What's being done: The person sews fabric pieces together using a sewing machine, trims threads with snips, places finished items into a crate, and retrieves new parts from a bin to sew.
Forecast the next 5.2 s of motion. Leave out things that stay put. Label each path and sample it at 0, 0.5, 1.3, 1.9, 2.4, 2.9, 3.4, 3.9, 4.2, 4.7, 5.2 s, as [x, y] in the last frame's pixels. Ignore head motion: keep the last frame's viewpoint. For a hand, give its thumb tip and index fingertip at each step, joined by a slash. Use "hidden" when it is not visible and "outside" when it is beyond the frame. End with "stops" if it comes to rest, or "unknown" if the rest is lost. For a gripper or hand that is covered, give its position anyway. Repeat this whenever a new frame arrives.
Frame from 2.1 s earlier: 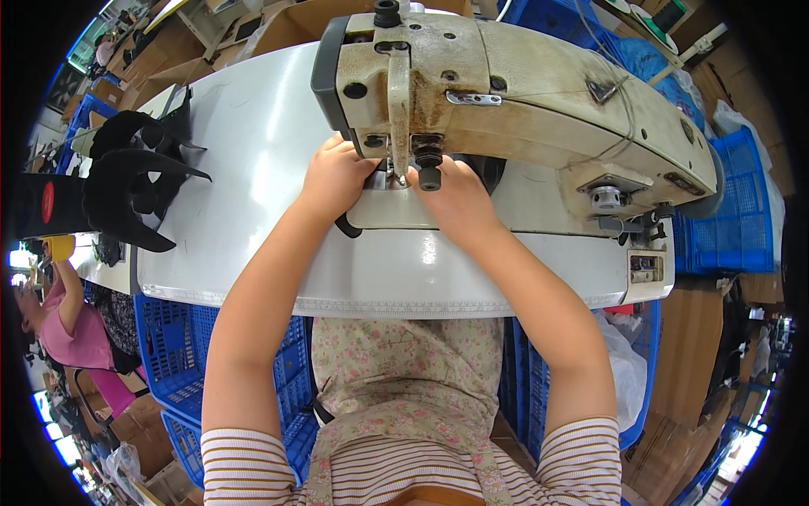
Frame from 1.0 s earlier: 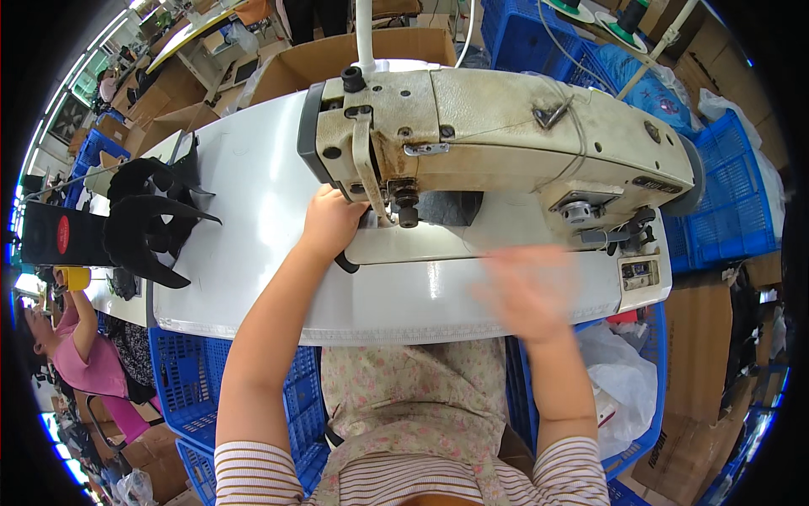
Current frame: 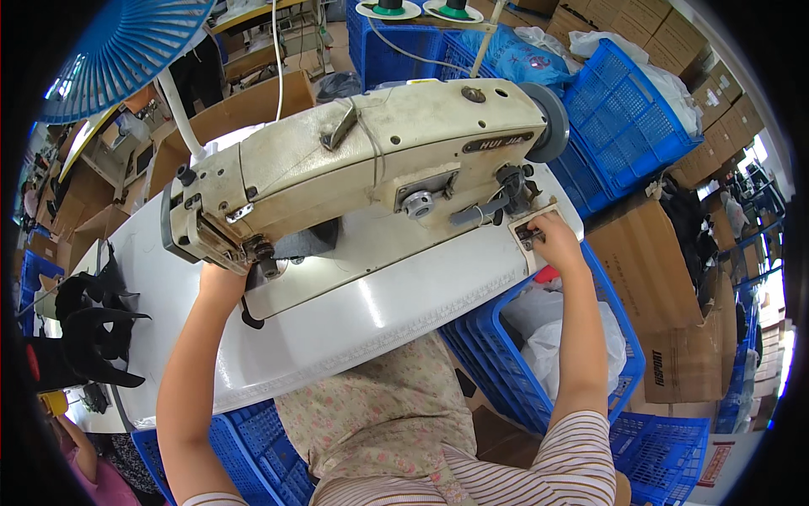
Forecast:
black shoe upper with strap: [303, 242] [176, 298] [181, 307] [184, 368] [183, 369] [183, 382] [190, 482] [208, 488] [235, 468] [259, 483] [259, 483]
thread snips: [532, 234] [504, 230] [260, 289] [251, 312] [244, 323] [297, 301] [311, 288] [293, 281] [222, 342] hidden hidden
left hand: [248, 256]/[248, 241] [239, 331]/[233, 323] [234, 332]/[223, 304] [228, 427]/[225, 394] [228, 424]/[226, 393] [238, 434]/[229, 403] outside [215, 485]/[214, 484] [232, 461]/[231, 461] outside/[239, 501] outside
right hand: [539, 239]/[533, 231] [485, 244]/[485, 238] [266, 302]/[255, 288] [250, 323]/[227, 311] [246, 329]/[221, 325] [279, 321]/[267, 299] [292, 313]/[280, 292] [275, 316]/[263, 293] [224, 377]/[213, 357] [222, 365]/[209, 344] [218, 365]/[209, 346]

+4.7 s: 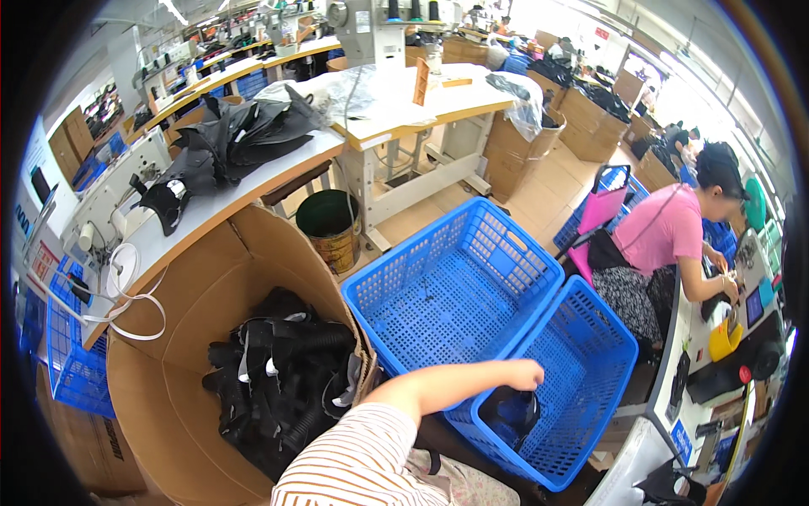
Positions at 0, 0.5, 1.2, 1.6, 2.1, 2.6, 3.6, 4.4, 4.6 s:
black shoe upper with strap: [181, 187] [181, 187] [181, 187] [181, 187] [127, 197] [415, 338] outside outside outside
left hand: [531, 387]/[537, 385] [351, 284]/[354, 274] [285, 242]/[269, 226] [239, 180]/[217, 178] [108, 191]/[103, 180] [372, 187]/[398, 168] [633, 486]/[651, 475] unknown

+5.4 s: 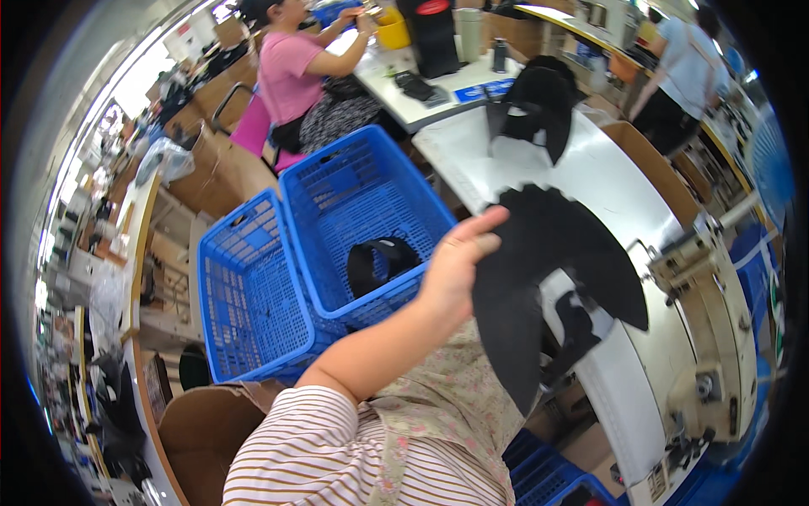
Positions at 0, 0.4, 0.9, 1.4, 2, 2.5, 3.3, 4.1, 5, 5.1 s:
black shoe upper with strap: [550, 278] [542, 304] [507, 270] [509, 267] [509, 267] [480, 297] [504, 317] [483, 301] [483, 288] [482, 281]
small black fabric panel: [582, 456] [609, 416] [540, 439] [552, 448] [569, 462] [572, 338] [586, 324] [589, 347] [562, 349] [565, 348]
left hand: [500, 240]/[509, 209] [499, 271]/[513, 247] [467, 235]/[475, 212] [492, 202]/[487, 178] [465, 220]/[474, 193] [457, 237]/[480, 212] [547, 332]/[556, 324] [515, 287]/[541, 274] [517, 287]/[546, 279] [522, 279]/[555, 269]
right hand: outside [625, 423]/[647, 402] [532, 454]/[530, 447] [485, 430]/[471, 423] [566, 465]/[571, 451] [572, 348]/[562, 344] [594, 333]/[585, 324] [599, 357]/[591, 348] [573, 348]/[558, 324] [578, 352]/[564, 328]

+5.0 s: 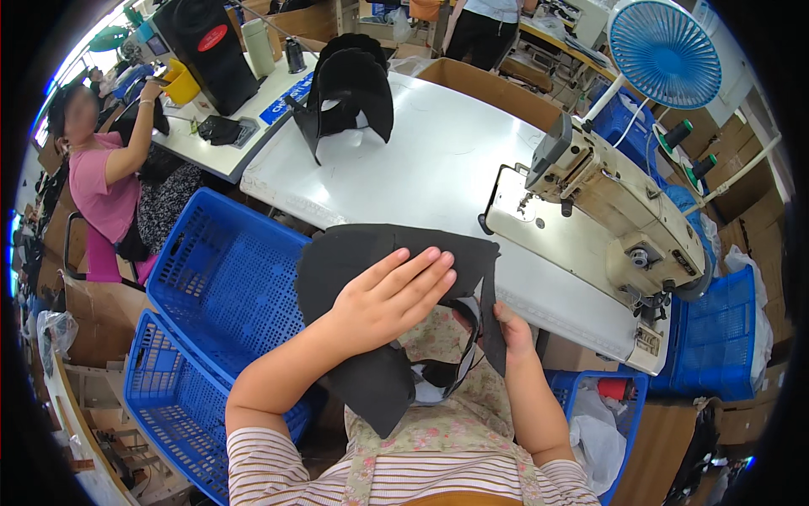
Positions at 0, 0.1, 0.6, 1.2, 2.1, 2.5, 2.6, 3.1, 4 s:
black shoe upper with strap: [386, 310] [381, 304] [393, 291] [405, 300] [453, 280] [461, 288] [463, 289] [466, 285] [469, 285]
small black fabric panel: [490, 316] [494, 313] [529, 308] [530, 326] [544, 285] [554, 272] [554, 276] [556, 249] [555, 249]
left hand: [418, 294]/[442, 272] [419, 283]/[445, 257] [446, 264]/[479, 247] [477, 288]/[507, 278] [464, 258]/[491, 247] [462, 275]/[483, 251] [470, 266]/[490, 247] [478, 254]/[498, 245] [458, 270]/[508, 240]
right hand: [498, 305]/[470, 290] [505, 305]/[478, 290] [535, 292]/[520, 305] [542, 293]/[519, 286] [556, 287]/[556, 275] [519, 276]/[520, 251] [514, 279]/[517, 255] [517, 260]/[516, 238] [518, 264]/[513, 243]

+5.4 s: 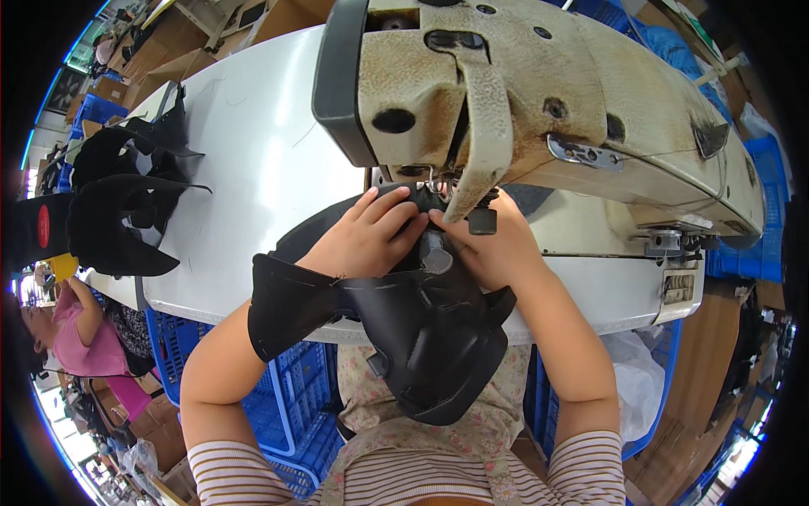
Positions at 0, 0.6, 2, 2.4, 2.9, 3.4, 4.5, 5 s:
left hand: [398, 245]/[422, 217] [397, 243]/[426, 216] [399, 246]/[421, 220] [396, 246]/[418, 217] [397, 247]/[417, 219] [398, 248]/[418, 219] [390, 263]/[417, 225] [376, 279]/[420, 231]
right hand: [453, 231]/[428, 215] [455, 234]/[431, 217] [450, 236]/[441, 220] [452, 237]/[440, 216] [449, 235]/[436, 216] [447, 231]/[425, 209] [439, 284]/[455, 261] [439, 287]/[457, 258]

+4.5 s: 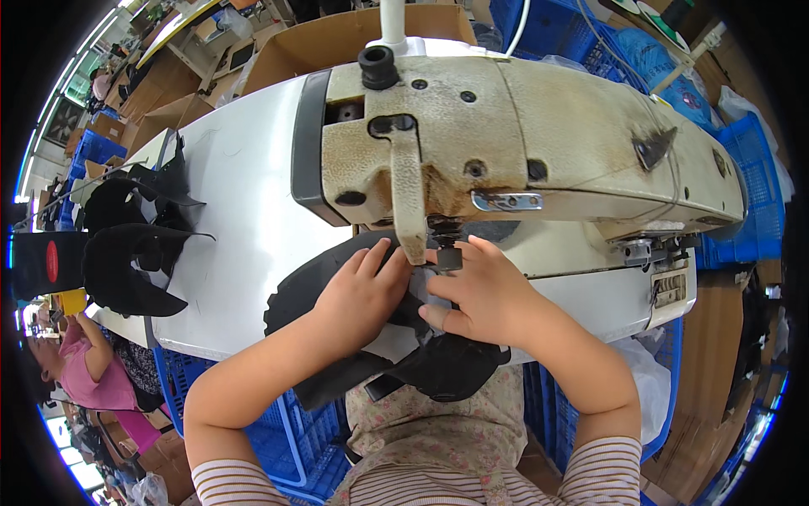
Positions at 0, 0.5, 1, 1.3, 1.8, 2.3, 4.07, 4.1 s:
black shoe upper with strap: [386, 335] [386, 332] [382, 327] [384, 328] [389, 309] [392, 295] [329, 264] [328, 263]
small black fabric panel: [487, 234] [486, 236] [486, 231] [485, 228] hidden hidden [469, 268] [469, 268]
left hand: [382, 299]/[403, 263] [370, 315]/[406, 269] [375, 308]/[411, 260] [380, 299]/[411, 257] [375, 273]/[395, 248] [376, 260]/[394, 237] [400, 332]/[387, 283] [397, 334]/[387, 285]
right hand: [426, 316]/[440, 294] [426, 319]/[442, 291] [426, 313]/[442, 288] [426, 309]/[440, 285] [420, 274]/[435, 261] [421, 263]/[428, 241] [393, 299]/[391, 277] [389, 301]/[392, 278]

